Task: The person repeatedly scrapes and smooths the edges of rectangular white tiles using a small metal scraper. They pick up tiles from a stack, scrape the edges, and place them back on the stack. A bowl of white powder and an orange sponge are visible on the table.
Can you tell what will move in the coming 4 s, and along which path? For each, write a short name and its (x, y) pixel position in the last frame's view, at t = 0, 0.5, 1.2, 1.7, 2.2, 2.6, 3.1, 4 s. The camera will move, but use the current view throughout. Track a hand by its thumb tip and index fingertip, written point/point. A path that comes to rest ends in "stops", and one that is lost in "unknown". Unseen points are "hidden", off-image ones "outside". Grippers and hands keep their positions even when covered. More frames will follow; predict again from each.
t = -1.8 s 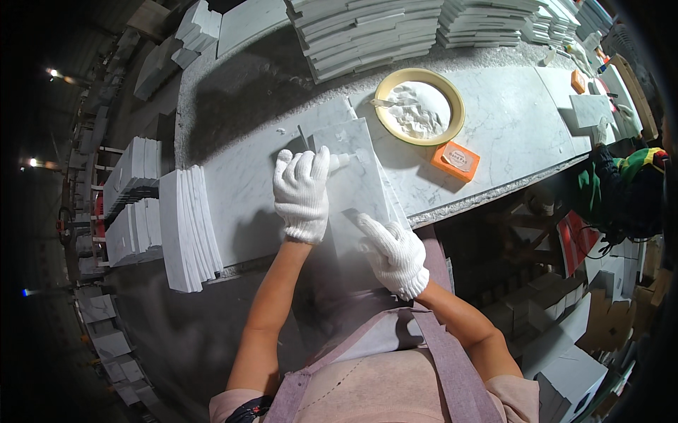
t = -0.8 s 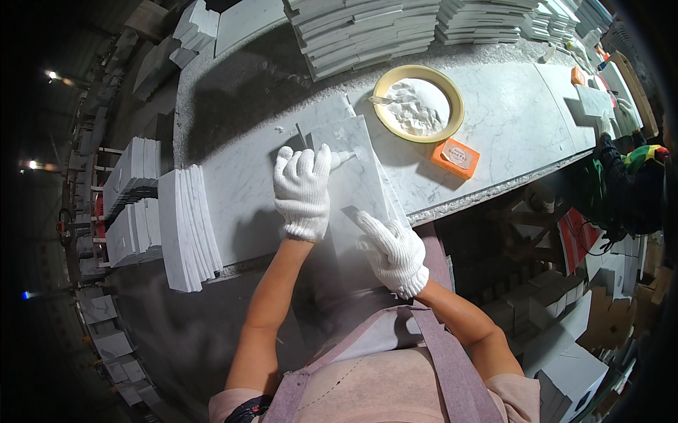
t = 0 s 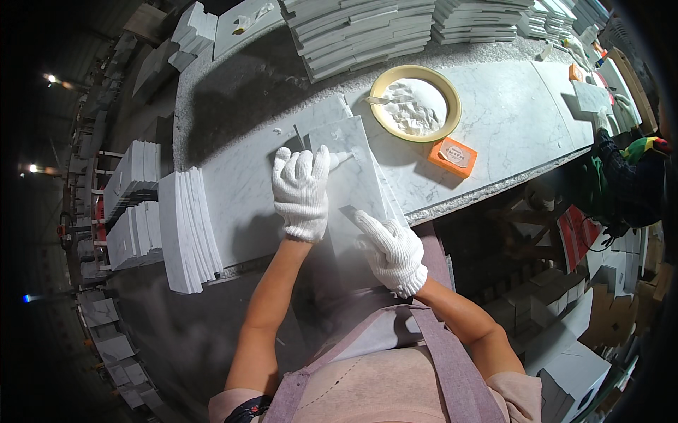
small white squeeze bottle: (334, 160) (312, 163) (276, 119) stops
flat metal scraper blade: (351, 214) (373, 213) (389, 202) (371, 206) (362, 211) (360, 208) (368, 213) (368, 230)
left hand: (316, 171)/(323, 148) (309, 172)/(303, 151) (287, 123)/(270, 116) (277, 146)/(262, 131) (269, 197)/(272, 183) (314, 276)/(321, 268) (327, 275)/(332, 258) (331, 273)/(328, 257)
right hand: (359, 243)/(355, 211) (377, 242)/(375, 213) (394, 237)/(396, 197) (375, 239)/(377, 199) (371, 237)/(369, 203) (374, 234)/(370, 199) (375, 231)/(375, 200) (377, 241)/(374, 229)

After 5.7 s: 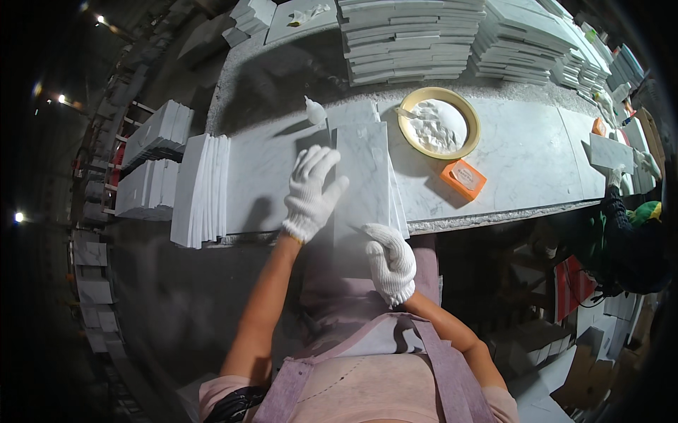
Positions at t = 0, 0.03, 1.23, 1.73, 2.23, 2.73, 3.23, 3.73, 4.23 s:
flat metal scraper blade: (361, 229) (361, 229) hidden (454, 228) (466, 195) (454, 202) (461, 196) (382, 141) (373, 144)
left hand: (343, 183)/(335, 160) (345, 176)/(337, 151) (385, 165)/(383, 132) (374, 167)/(369, 131) (392, 273)/(404, 238) (366, 112)/(356, 90) (375, 190)/(381, 166) (394, 250)/(394, 224) (396, 280)/(401, 243)
right hand: (369, 244)/(368, 231) (369, 244)/(368, 231) (367, 248)/(369, 233) (454, 237)/(453, 226) (461, 215)/(458, 205) (450, 221)/(449, 214) (457, 213)/(457, 210) (400, 156)/(395, 140) (396, 153)/(386, 141)

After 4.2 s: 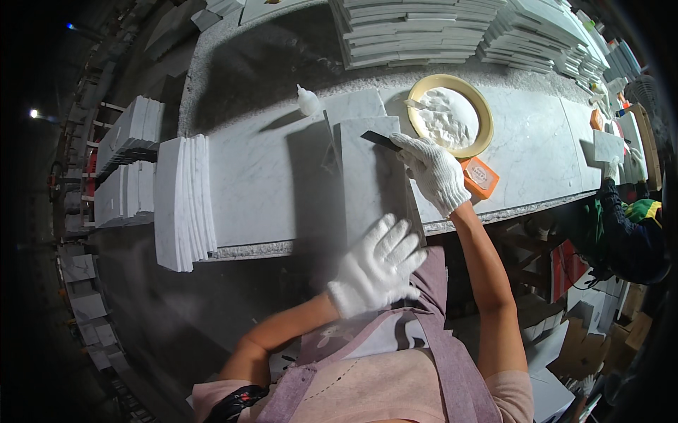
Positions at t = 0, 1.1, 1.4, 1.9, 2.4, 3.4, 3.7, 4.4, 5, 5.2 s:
flat metal scraper blade: (381, 141) (379, 136) (411, 190) (481, 187) (453, 217) (460, 158) (417, 121) (401, 153) stops
rectangular white marble tile: (374, 199) (374, 197) (375, 200) (377, 201) (377, 205) (369, 205) (369, 203) (366, 210) stops
left hand: (417, 292)/(421, 254) (406, 276)/(419, 265) (410, 298)/(422, 267) (442, 255)/(445, 227) (434, 223)/(425, 207) (395, 238)/(392, 194) (403, 228)/(401, 193) (374, 245)/(383, 225) stops
right hand: (408, 151)/(396, 137) (410, 153)/(395, 134) (440, 205)/(427, 185) (475, 219)/(482, 190) (449, 244)/(453, 223) (467, 189)/(469, 165) (442, 140)/(437, 124) (434, 159)/(421, 147) stops

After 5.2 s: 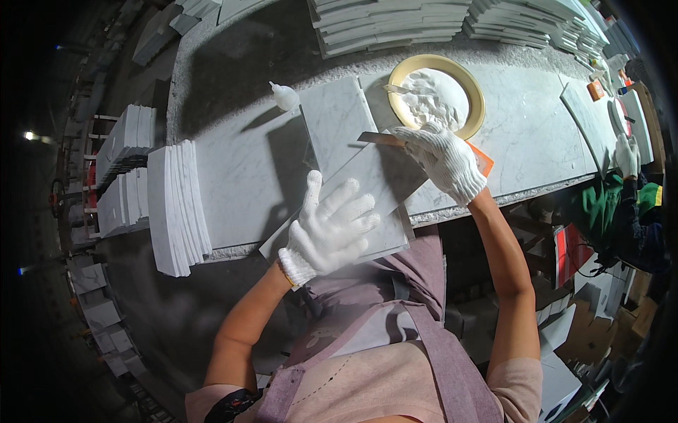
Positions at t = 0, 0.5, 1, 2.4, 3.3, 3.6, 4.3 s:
flat metal scraper blade: (380, 139) (384, 148) (383, 175) (482, 216) (442, 131) (426, 156) (353, 211)
rectangular white marble tile: (350, 207) (349, 207) (348, 208) (350, 207) (364, 197) (365, 203) (365, 203)
left hand: (361, 241)/(370, 221) (363, 239)/(371, 216) (362, 239)/(369, 218) (323, 223)/(316, 198) (352, 259)/(333, 259) (354, 238)/(343, 216) (336, 233)/(339, 221)
right hand: (420, 148)/(401, 132) (420, 159)/(403, 143) (421, 171)/(403, 160) (470, 235)/(463, 229) (432, 162)/(423, 158) (419, 196)/(413, 191) (369, 239)/(373, 239)

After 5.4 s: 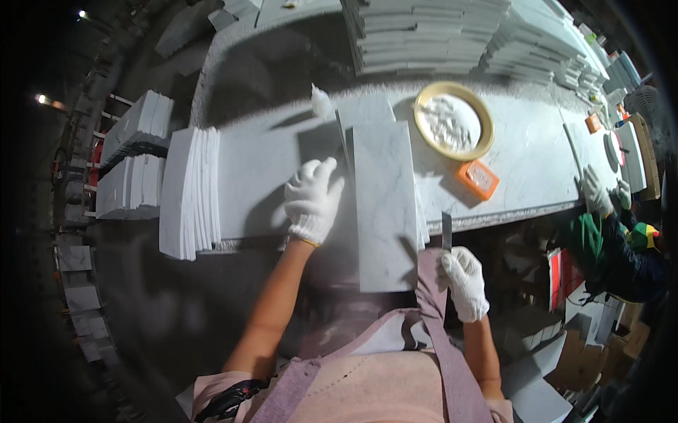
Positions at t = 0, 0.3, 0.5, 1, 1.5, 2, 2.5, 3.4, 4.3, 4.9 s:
flat metal scraper blade: (447, 232) (445, 219) (451, 210) (454, 216) (454, 226) (453, 224) (453, 225) (467, 224) (468, 229) (478, 232)
small gray abrasive piece: hidden hidden hidden (311, 182) (316, 175) (317, 181) (364, 145) (372, 129) (383, 159) (350, 154)
left hand: (339, 182)/(330, 163) (332, 173)/(333, 171) (330, 168)/(332, 167) (306, 183)/(309, 170) (310, 189)/(305, 160) (314, 182)/(306, 163) (351, 156)/(350, 141) (367, 133)/(367, 128) (370, 162)/(376, 159) (345, 156)/(332, 138)
right hand: (446, 256)/(442, 260) (441, 244)/(435, 248) (448, 234)/(442, 242) (451, 238)/(445, 243) (449, 250)/(444, 252) (447, 249)/(442, 252) (447, 253)/(441, 255) (462, 247)/(455, 251) (462, 250)/(456, 253) (469, 252)/(461, 253)

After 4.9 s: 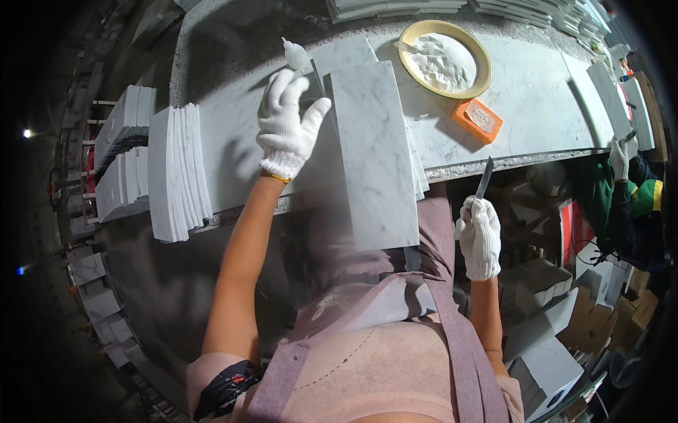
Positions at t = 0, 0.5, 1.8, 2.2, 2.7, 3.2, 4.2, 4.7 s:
flat metal scraper blade: (484, 179) (489, 185) (422, 185) (420, 166) (415, 154) (425, 141) (355, 107) (385, 161)
rectangular white marble tile: (375, 152) (375, 152) (275, 158) (155, 184) (154, 180) (158, 176) (164, 173) (164, 173)
small gray abrasive piece: (332, 103) (308, 105) (308, 105) (308, 105) (308, 105) hidden hidden hidden
left hand: (326, 106)/(309, 88) (355, 277)/(362, 272) (261, 213)/(269, 212) (149, 217)/(157, 214) (141, 208)/(152, 208) (157, 201)/(144, 200) (181, 139)/(146, 133) (178, 146)/(145, 143)
right hand: (475, 202)/(466, 202) (481, 205)/(471, 206) (418, 217)/(412, 208) (416, 198)/(411, 192) (414, 187)/(410, 182) (421, 172)/(416, 172) (372, 139)/(370, 145) (392, 190)/(389, 192)

